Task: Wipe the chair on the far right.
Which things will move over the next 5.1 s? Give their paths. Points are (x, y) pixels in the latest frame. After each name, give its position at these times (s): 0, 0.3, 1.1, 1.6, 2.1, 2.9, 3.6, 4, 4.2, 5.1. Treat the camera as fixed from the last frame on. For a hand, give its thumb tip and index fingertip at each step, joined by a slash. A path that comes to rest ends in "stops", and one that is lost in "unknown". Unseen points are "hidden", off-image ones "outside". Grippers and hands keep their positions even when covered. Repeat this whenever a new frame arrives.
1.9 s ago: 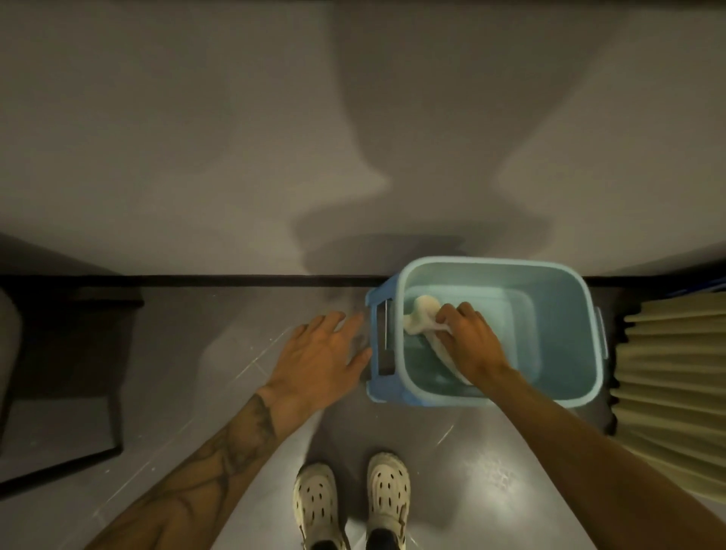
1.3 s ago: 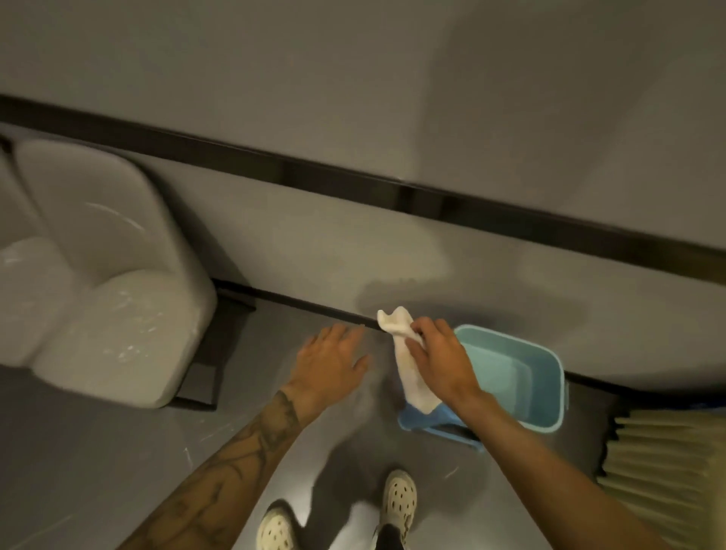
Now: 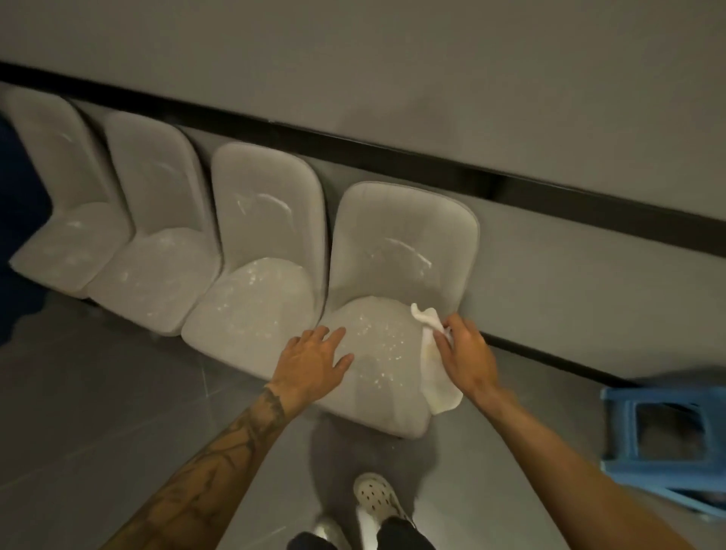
white rag: (436, 361) (407, 363) (400, 364) (402, 359) (409, 352) (408, 340) (406, 332) (396, 332) (389, 336) (388, 330)
left hand: (350, 352)/(340, 324) (330, 348)/(331, 324) (332, 339)/(333, 328) (334, 330)/(336, 320) stops
right hand: (439, 332)/(442, 333) (415, 341)/(418, 341) (406, 356)/(418, 352) (400, 351)/(407, 350) (412, 345)/(415, 347) (408, 333)/(416, 337) (406, 324)/(413, 324) (395, 324)/(402, 325) (385, 328)/(393, 328) (383, 324)/(391, 318)

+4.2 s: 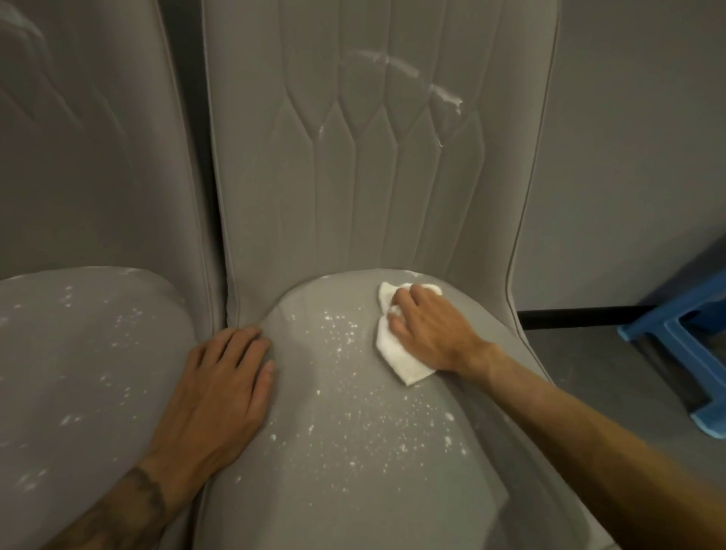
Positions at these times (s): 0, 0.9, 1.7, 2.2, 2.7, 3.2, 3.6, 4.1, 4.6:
white rag: (405, 330) (398, 319) (350, 335) (350, 333) (320, 319) (284, 369) (312, 351) (347, 365) (408, 339)
left hand: (264, 365)/(262, 351) (259, 365)/(260, 357) (240, 373)/(238, 342) (240, 374)/(236, 343) (235, 374)/(236, 344) (223, 379)/(233, 346) stops
right hand: (395, 313)/(404, 311) (387, 305)/(389, 296) (328, 317)/(347, 315) (340, 316)/(354, 318) (309, 294)/(321, 292) (271, 346)/(285, 346) (300, 332)/(316, 327) (334, 347)/(346, 348) (397, 326)/(413, 326)

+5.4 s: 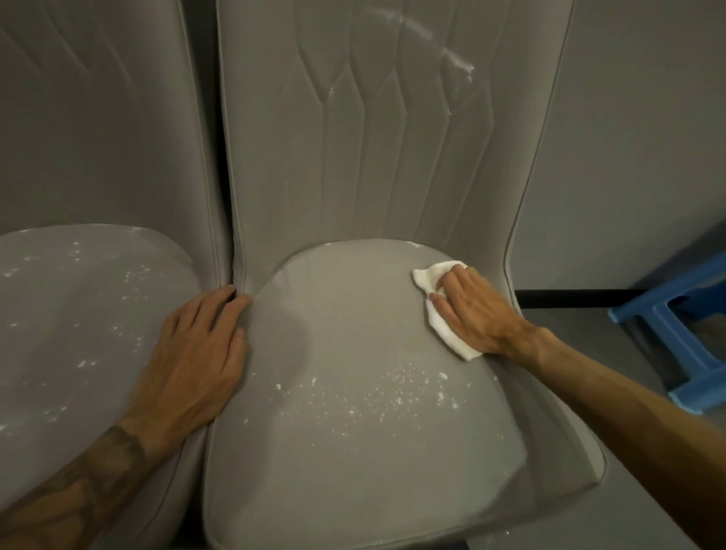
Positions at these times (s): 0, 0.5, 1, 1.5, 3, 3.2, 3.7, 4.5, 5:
white rag: (448, 307) (449, 328) (480, 334) (490, 363) (494, 400) (444, 407) (425, 378) (377, 406) (352, 388)
left hand: (237, 333)/(239, 303) (237, 333)/(238, 305) (238, 331)/(239, 304) (239, 328)/(239, 304) (238, 346)/(232, 322) (225, 368)/(220, 340) (224, 368)/(221, 342) (222, 370)/(219, 343) (217, 372)/(219, 344)
right hand: (438, 292)/(452, 298) (435, 315)/(441, 316) (470, 312)/(485, 319) (478, 342)/(492, 349) (488, 375)/(495, 385) (436, 382)/(443, 391) (417, 354)/(429, 359) (368, 380)/(378, 375) (342, 367)/(355, 368)

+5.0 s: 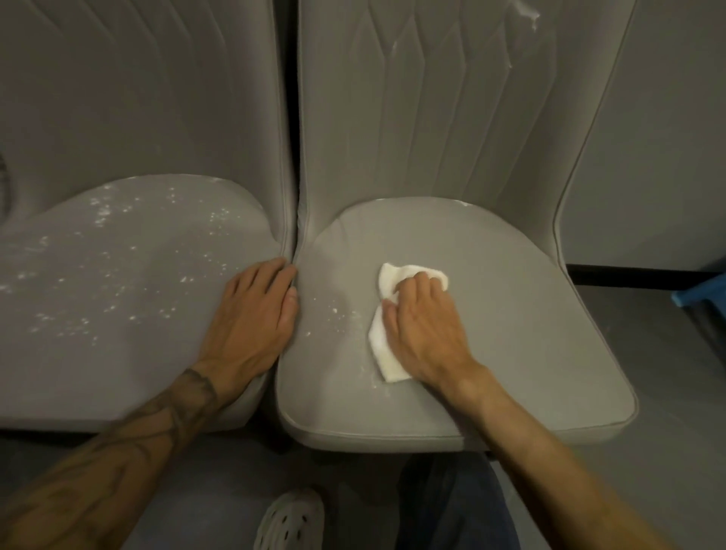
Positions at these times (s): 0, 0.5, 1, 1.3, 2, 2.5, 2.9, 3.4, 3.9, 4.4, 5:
white rag: (399, 319) (353, 344) (336, 303) (322, 344) (311, 405) (389, 400) (407, 401) (522, 391) (419, 312) (472, 233) (464, 230)
left hand: (289, 293)/(288, 274) (267, 299)/(265, 286) (263, 302)/(264, 289) (263, 307)/(265, 290) (261, 310)/(264, 288) (265, 308)/(264, 288) (299, 316)/(285, 296) (295, 319)/(285, 297) (295, 316)/(287, 301) (325, 256)/(313, 253) (323, 262)/(315, 251)
right hand: (392, 299)/(402, 303) (342, 320)/(354, 320) (322, 285)/(336, 284) (304, 328)/(315, 321) (292, 376)/(310, 378) (383, 369)/(393, 378) (406, 374)/(417, 383) (522, 368)/(530, 379) (416, 291)/(425, 289) (469, 222)/(478, 222) (467, 218)/(465, 202)

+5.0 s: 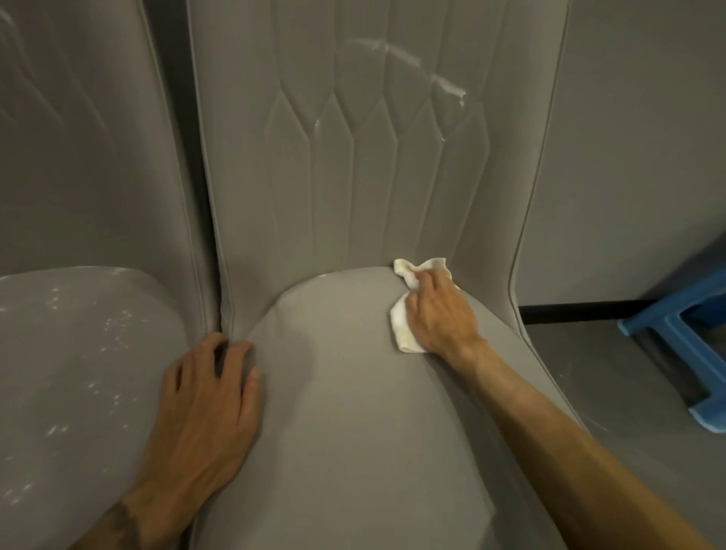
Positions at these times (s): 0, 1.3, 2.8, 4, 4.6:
white rag: (416, 304) (306, 314) (280, 344) (425, 301) (395, 251)
left hand: (250, 375)/(242, 357) (245, 374)/(239, 355) (246, 375)/(240, 356) (246, 378)/(242, 353) (259, 271)/(241, 243)
right hand: (418, 293)/(414, 272) (303, 301)/(299, 290) (272, 326)/(266, 320) (435, 294)/(438, 282) (423, 217)/(410, 213)

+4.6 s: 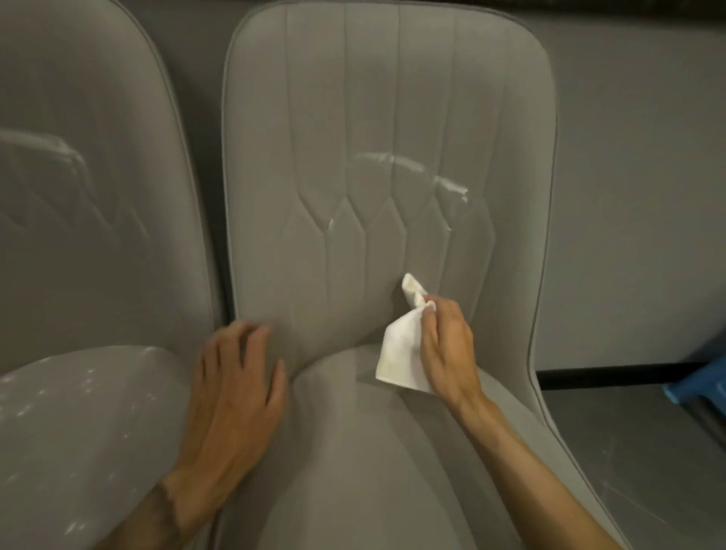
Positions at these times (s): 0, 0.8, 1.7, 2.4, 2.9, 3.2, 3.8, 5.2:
white rag: (407, 338) (473, 116) (474, 114) (457, 137) (466, 52) (432, 147) (421, 212) (446, 169)
left hand: (275, 365)/(261, 335) (286, 129)/(263, 67) (286, 131)/(265, 73) (283, 130)/(262, 72) stops
right hand: (433, 306)/(421, 300) (475, 107)/(490, 58) (474, 84)/(485, 77) (449, 111)/(459, 107) (478, 8)/(488, 15) (424, 125)/(432, 117) (415, 193)/(421, 180) (436, 146)/(455, 139)

